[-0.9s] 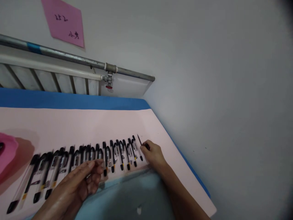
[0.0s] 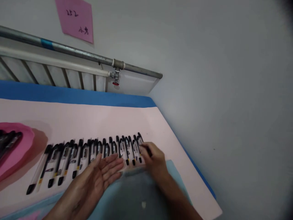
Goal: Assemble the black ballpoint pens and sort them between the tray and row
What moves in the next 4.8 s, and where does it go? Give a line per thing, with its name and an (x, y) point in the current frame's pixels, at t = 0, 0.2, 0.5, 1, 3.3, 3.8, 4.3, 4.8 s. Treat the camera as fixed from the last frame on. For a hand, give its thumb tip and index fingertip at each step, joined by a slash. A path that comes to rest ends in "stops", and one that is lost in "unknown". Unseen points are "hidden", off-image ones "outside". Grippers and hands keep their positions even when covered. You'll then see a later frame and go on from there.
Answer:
black pen cap: (148, 150) (156, 148) (154, 147) (147, 140) hidden (144, 140) stops
black ballpoint pen: hidden hidden hidden hidden (10, 130) (100, 169) (106, 167) (104, 176)
left hand: (102, 153)/(116, 154) (102, 153)/(113, 153) (104, 154)/(113, 153) (104, 154)/(114, 154) (20, 131)/(22, 131) (88, 145)/(95, 143) (87, 150)/(93, 144) (91, 151)/(96, 150)
right hand: (142, 149)/(139, 149) (152, 146)/(150, 149) (150, 145)/(148, 146) (148, 140)/(144, 137) (139, 144)/(136, 142) (105, 179)/(107, 187) (112, 173)/(108, 181) (108, 179)/(103, 193)

